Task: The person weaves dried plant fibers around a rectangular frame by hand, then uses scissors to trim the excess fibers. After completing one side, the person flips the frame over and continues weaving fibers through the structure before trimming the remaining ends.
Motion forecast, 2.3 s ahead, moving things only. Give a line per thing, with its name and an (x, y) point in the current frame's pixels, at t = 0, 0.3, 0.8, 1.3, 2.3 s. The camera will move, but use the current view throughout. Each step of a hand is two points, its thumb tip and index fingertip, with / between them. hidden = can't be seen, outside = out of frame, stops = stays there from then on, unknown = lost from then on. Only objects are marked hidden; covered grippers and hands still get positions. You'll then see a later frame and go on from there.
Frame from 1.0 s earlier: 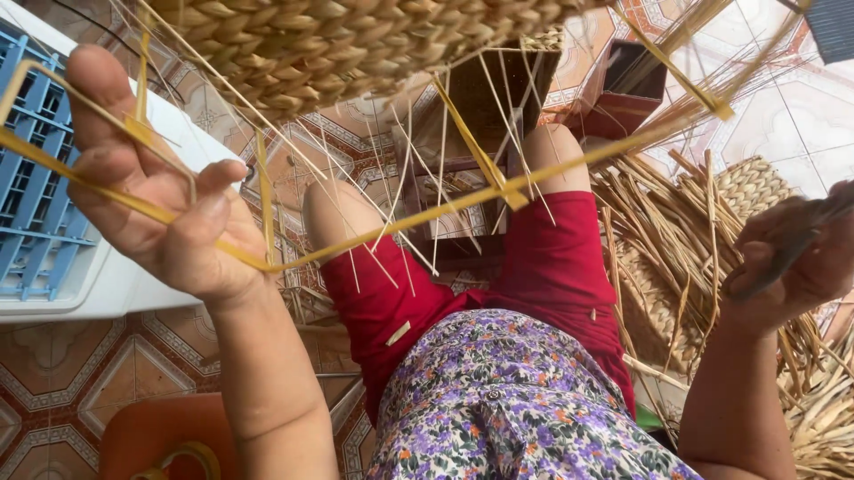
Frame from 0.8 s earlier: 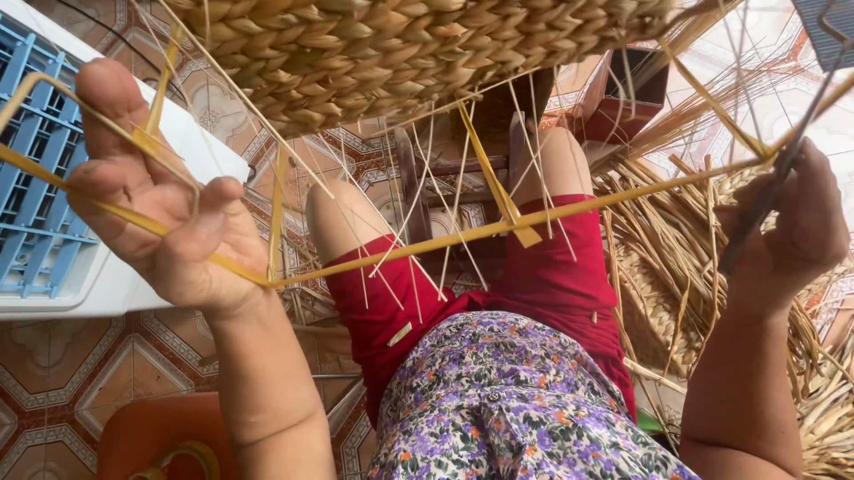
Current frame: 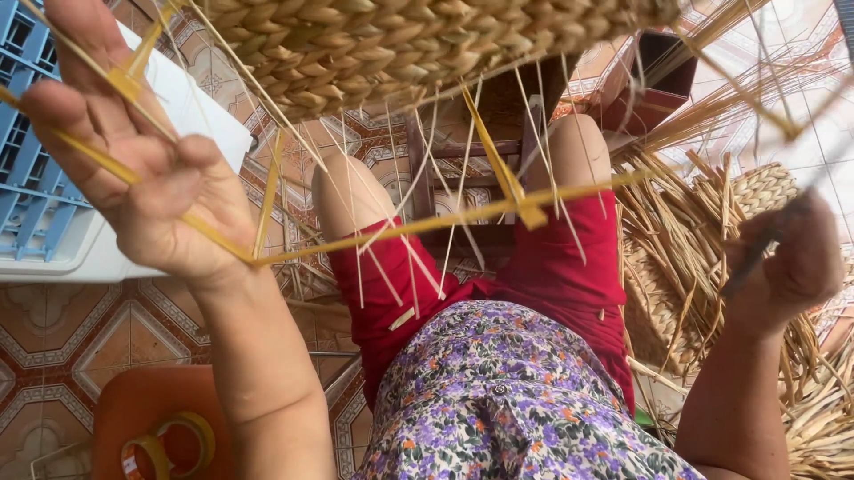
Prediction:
yellow rectangular basket frame with woven base: (434, 53) (417, 50) (424, 74) (449, 113) (449, 188)
dark metal scissors: (777, 233) (786, 226) (775, 237) (679, 283) (629, 295)
left hand: (190, 156)/(82, 100) (194, 155)/(81, 105) (185, 166)/(70, 113) (209, 218)/(107, 152) (275, 232)/(257, 166)
right hand: (732, 227)/(799, 191) (729, 226)/(795, 195) (735, 247)/(796, 218) (662, 299)/(688, 264) (638, 327)/(644, 286)

